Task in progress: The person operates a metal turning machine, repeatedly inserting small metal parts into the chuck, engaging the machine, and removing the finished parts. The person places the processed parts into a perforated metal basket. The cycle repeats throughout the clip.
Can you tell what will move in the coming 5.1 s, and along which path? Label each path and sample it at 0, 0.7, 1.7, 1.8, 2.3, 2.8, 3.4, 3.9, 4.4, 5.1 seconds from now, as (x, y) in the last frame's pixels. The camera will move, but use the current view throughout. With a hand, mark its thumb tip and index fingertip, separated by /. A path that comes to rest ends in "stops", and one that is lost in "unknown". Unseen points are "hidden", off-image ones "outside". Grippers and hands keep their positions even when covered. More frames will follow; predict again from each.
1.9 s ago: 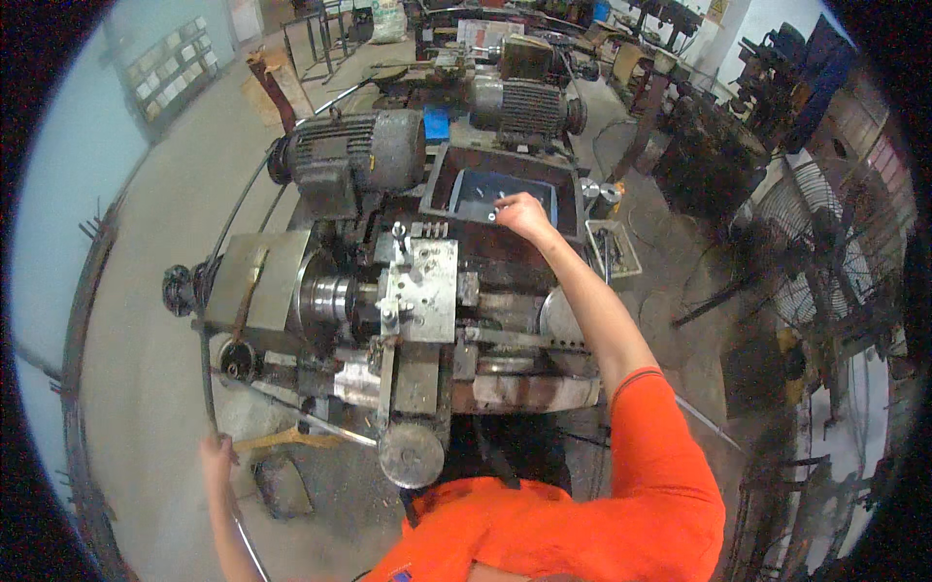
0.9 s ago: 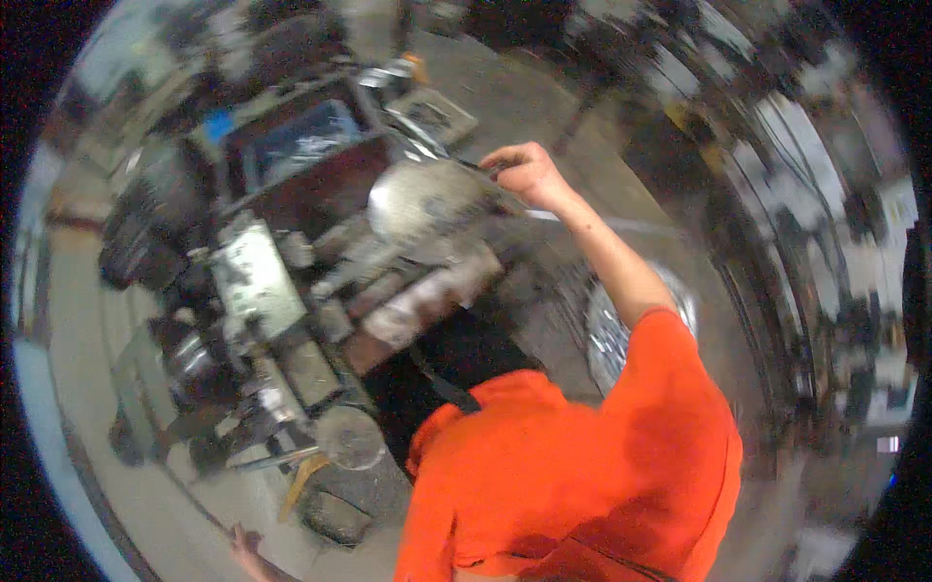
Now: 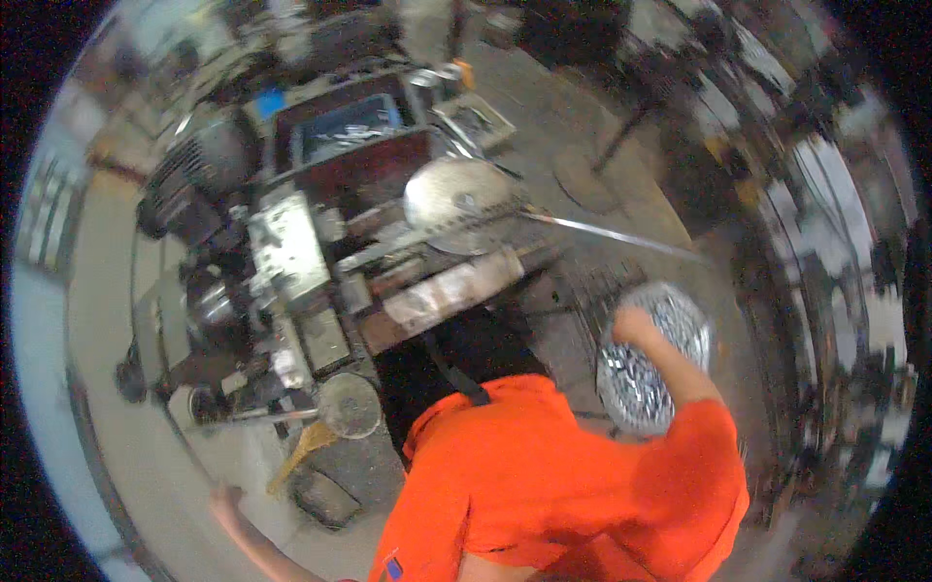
long steel chuck clamping lever: (186, 448) (187, 436) (204, 499) (204, 499) (204, 499) (202, 471) (179, 478) stops
steel feed lever with large disc: (619, 237) (619, 237) (619, 237) (619, 237) (619, 237) (619, 237) (619, 237) (619, 237) (619, 237) (564, 279)
sliding steel tool block: (291, 244) (291, 244) (291, 244) (291, 244) (291, 244) (291, 244) (291, 244) (291, 244) (291, 244) (270, 263)
short black switch handle: hidden hidden hidden hidden hidden hidden hidden (246, 457) (266, 418) hidden
small cylindrical metal part: hidden hidden (360, 359) (361, 361) (270, 332) (248, 286) stops
left hand: (221, 477)/(224, 483) (230, 469)/(233, 471) (363, 352)/(376, 360) (364, 353)/(373, 361) (238, 412)/(234, 400) (270, 512)/(263, 520) (220, 533)/(217, 535) (249, 452)/(246, 453) (278, 424)/(272, 418) (228, 413)/(236, 414)
right hand: (617, 340)/(623, 331) (621, 329)/(623, 320) (401, 381)/(364, 372) (400, 377)/(369, 370) (297, 328)/(280, 328) (267, 287)/(261, 284) (260, 289)/(263, 280) (314, 285)/(296, 272) (547, 236)/(539, 214) (604, 331)/(597, 329)

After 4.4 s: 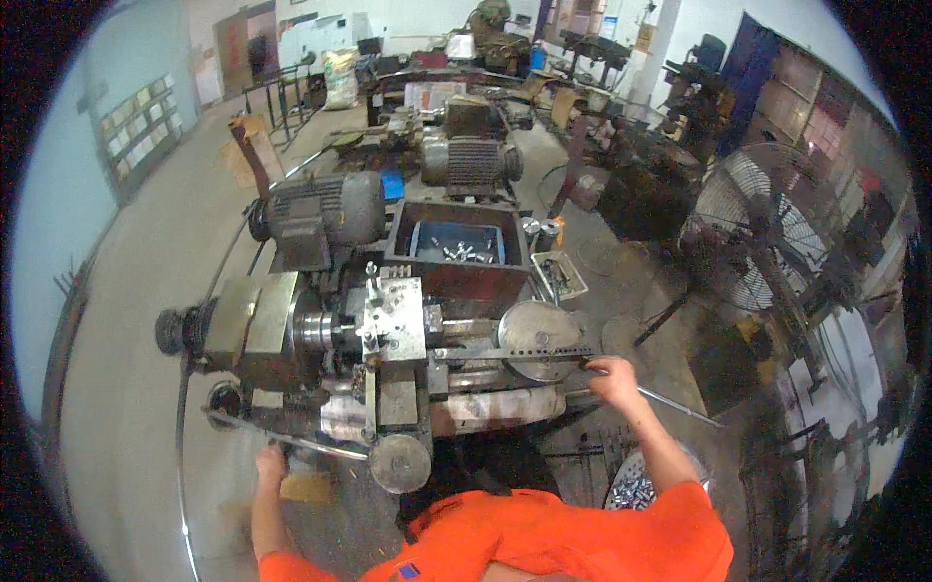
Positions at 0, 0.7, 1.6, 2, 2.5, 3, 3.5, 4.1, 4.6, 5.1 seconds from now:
long steel chuck clamping lever: (181, 415) (181, 415) (181, 415) (181, 415) (181, 415) (181, 415) (181, 438) (175, 452) (206, 454) (200, 418)
steel feed lever with large disc: (667, 402) (593, 423) (608, 412) (643, 386) (641, 392) (657, 392) stops
short black switch handle: (274, 447) hidden hidden hidden (297, 458) (294, 460) hidden hidden hidden hidden
small cylindrical metal part: (344, 330) (344, 330) (344, 330) (344, 330) (344, 330) (344, 330) (350, 330) (344, 330) (361, 309) (379, 288)
left hand: (283, 458)/(279, 450) (250, 421)/(255, 427) (253, 422)/(260, 431) (245, 431)/(254, 436) (300, 451)/(294, 458) (297, 459)/(289, 465) (193, 502)/(181, 498) (183, 501)/(179, 509) (238, 511)/(231, 513) (222, 470)/(220, 477)
right hand: (595, 382)/(593, 364) (615, 475)/(609, 473) (631, 450)/(631, 439) (635, 400)/(653, 374) (628, 408)/(645, 383) (586, 368)/(584, 342) (354, 343)/(350, 332) (350, 344)/(352, 339) (354, 341)/(352, 334) (383, 297)/(377, 283)

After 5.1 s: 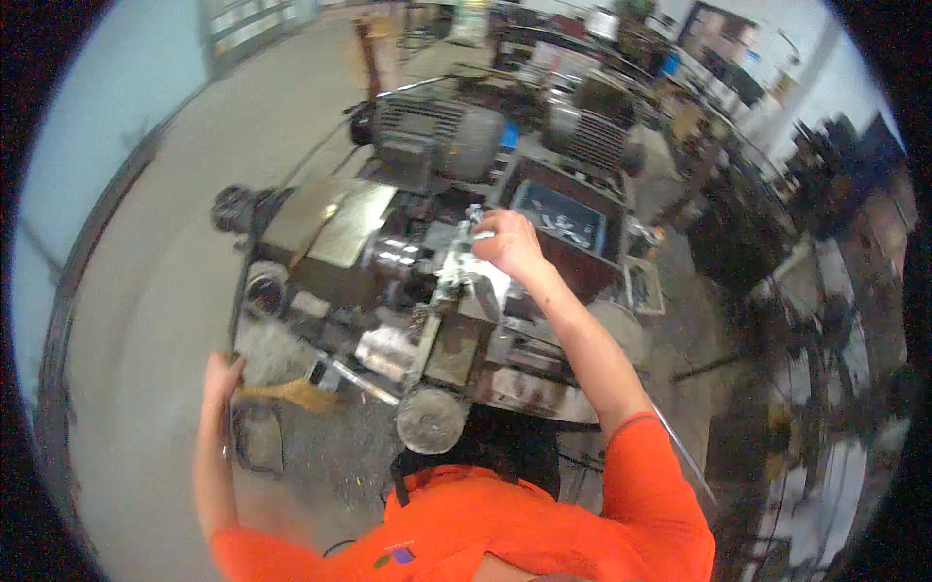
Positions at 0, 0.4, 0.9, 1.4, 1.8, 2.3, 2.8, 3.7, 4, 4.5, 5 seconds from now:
long steel chuck clamping lever: (239, 303) (238, 301) (234, 298) (235, 287) (217, 294) (235, 353) (235, 353) (236, 341) (239, 336) (198, 326) (201, 325)
small cylindrical metal part: (479, 234) (581, 239) hidden hidden hidden hidden hidden hidden hidden hidden hidden
small cylindrical metal part: hidden hidden hidden hidden hidden (579, 421) (491, 393) (439, 260) (432, 263) (450, 264) (427, 264)
left hand: (242, 359)/(237, 365) (238, 361)/(233, 360) (232, 355)/(230, 351) (240, 334)/(240, 336) (224, 340)/(220, 340) (403, 372)/(399, 348) (490, 403)/(478, 412) (231, 429)/(219, 408) (239, 421)/(229, 421) (169, 374)/(164, 367) (272, 358)/(266, 351)
right hand: (482, 245)/(479, 229) (580, 239)/(582, 242) (607, 253)/(607, 250) (668, 487)/(668, 479) (629, 514)/(633, 513) (578, 468)/(579, 433) (505, 438)/(495, 416) (437, 279)/(438, 274) (433, 281)/(428, 270) (438, 280)/(437, 273) (503, 317)/(498, 297)

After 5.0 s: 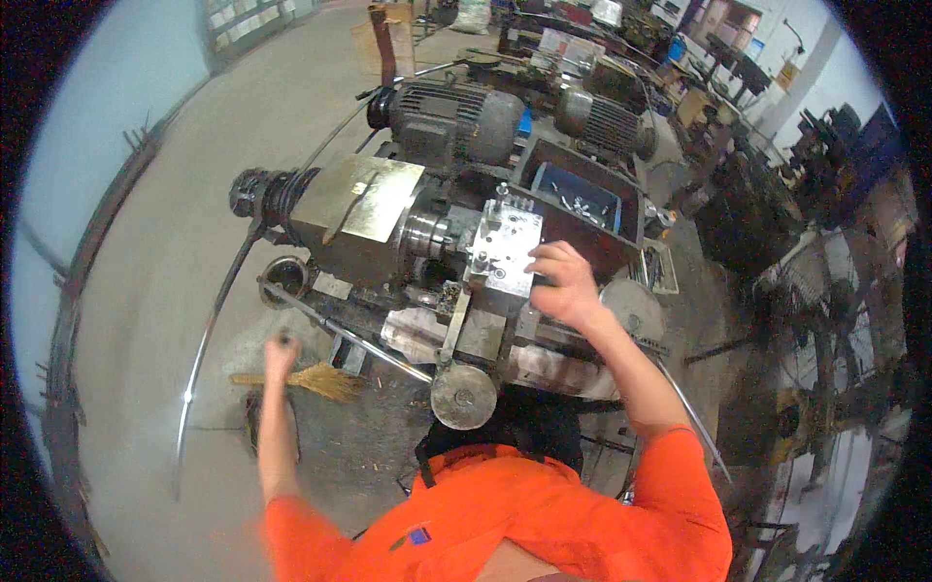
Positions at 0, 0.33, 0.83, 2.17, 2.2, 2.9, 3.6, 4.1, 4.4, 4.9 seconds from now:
long steel chuck clamping lever: (213, 320) (213, 320) (213, 320) (213, 320) (213, 320) (213, 320) (232, 291) (255, 284) (254, 281) (242, 290)
short black switch handle: (284, 339) (328, 335) hidden hidden hidden (340, 349) hidden hidden hidden hidden
small cylindrical metal part: (457, 244) (457, 244) (457, 244) (457, 244) (457, 244) (457, 244) (449, 236) (450, 237) (450, 238) (589, 218)
left hand: (295, 340)/(289, 333) (331, 347)/(327, 340) (296, 304)/(296, 306) (314, 298)/(320, 307) (310, 299)/(317, 308) (351, 360)/(336, 353) (216, 328)/(208, 323) (260, 382)/(247, 389) (265, 345)/(266, 343) (249, 354)/(246, 351)
right hand: (537, 291)/(531, 271) (646, 367)/(645, 351) (678, 444)/(686, 438) (693, 415)/(709, 399) (693, 412)/(711, 394) (620, 428)/(622, 414) (458, 261)/(462, 250) (449, 264)/(449, 253) (470, 249)/(475, 241) (591, 216)/(597, 223)

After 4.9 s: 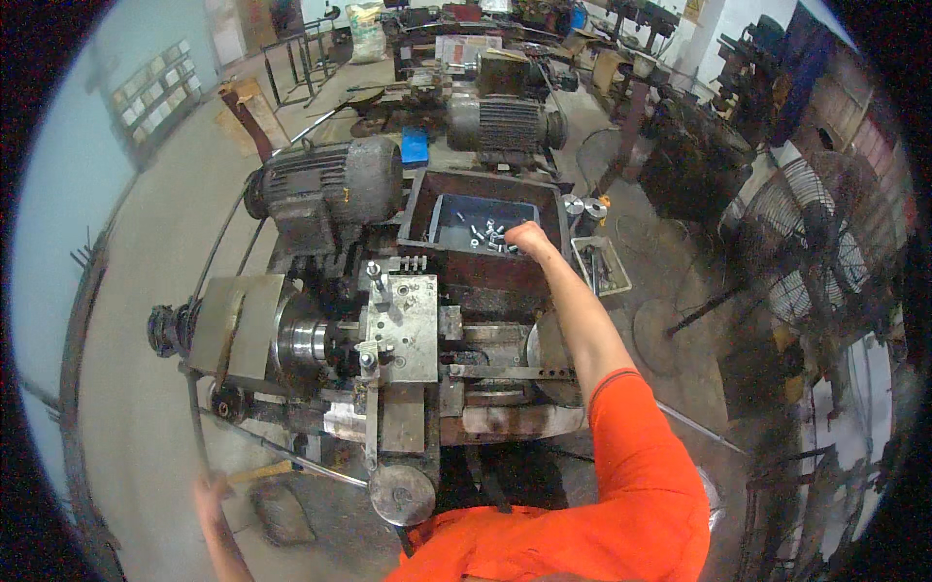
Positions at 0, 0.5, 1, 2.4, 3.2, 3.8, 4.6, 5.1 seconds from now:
long steel chuck clamping lever: (195, 415) (197, 411) (193, 408) hidden (206, 484) (204, 446) (172, 437) (182, 447)
small cylindrical metal part: hidden hidden hidden (427, 457) (422, 459) (347, 334) (356, 337) (347, 339)
left hand: (218, 477)/(216, 474) (215, 461)/(215, 459) (215, 454)/(214, 449) (415, 447)/(409, 459) (374, 480)/(369, 454) (249, 521)/(235, 520) (170, 488)/(167, 485) (312, 450)/(302, 445)
right hand: (504, 237)/(514, 242) (601, 296)/(596, 280) (675, 491)/(677, 485) (439, 493)/(439, 482) (450, 476)/(444, 463) (365, 343)/(361, 337) (370, 350)/(365, 339) (544, 377)/(531, 356)

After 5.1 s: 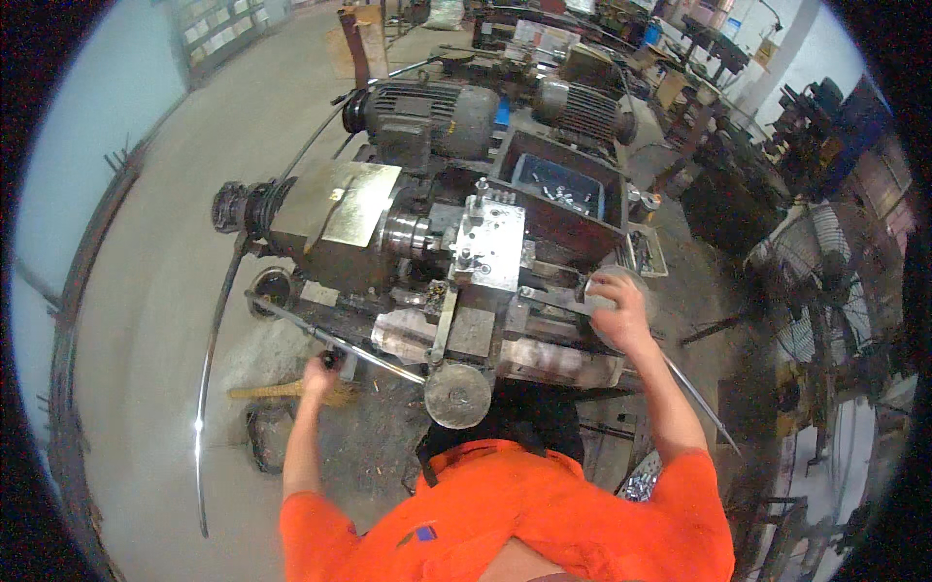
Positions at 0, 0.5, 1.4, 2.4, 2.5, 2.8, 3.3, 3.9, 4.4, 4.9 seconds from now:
long steel chuck clamping lever: (214, 327) (214, 327) (214, 327) (214, 327) (214, 327) (214, 327) (214, 327) (219, 325) (217, 327) (242, 307)
steel feed lever with large disc: (699, 400) (692, 391) (625, 416) (700, 386) (699, 395) stops
short black switch handle: (329, 358) (305, 354) hidden (307, 352) (315, 353) (337, 365) (319, 364) hidden hidden hidden
small cylindrical metal part: (435, 242) (435, 242) (435, 242) (435, 242) (435, 242) (435, 242) (435, 242) (435, 242) (433, 236) (457, 221)
left hand: (338, 366)/(327, 361) (310, 358)/(305, 352) (292, 309)/(294, 311) (299, 336)/(300, 341) (330, 355)/(314, 357) (345, 358)/(333, 364) (325, 368)/(317, 360) (202, 379)/(210, 395) (197, 371)/(202, 392) (248, 385)/(235, 385)
right hand: (599, 312)/(592, 291) (683, 400)/(692, 385) (599, 474)/(593, 463) (662, 406)/(688, 383) (654, 414)/(679, 389) (623, 424)/(629, 407) (584, 299)/(566, 280) (459, 234)/(456, 222) (433, 252)/(438, 246) (455, 229)/(463, 223)

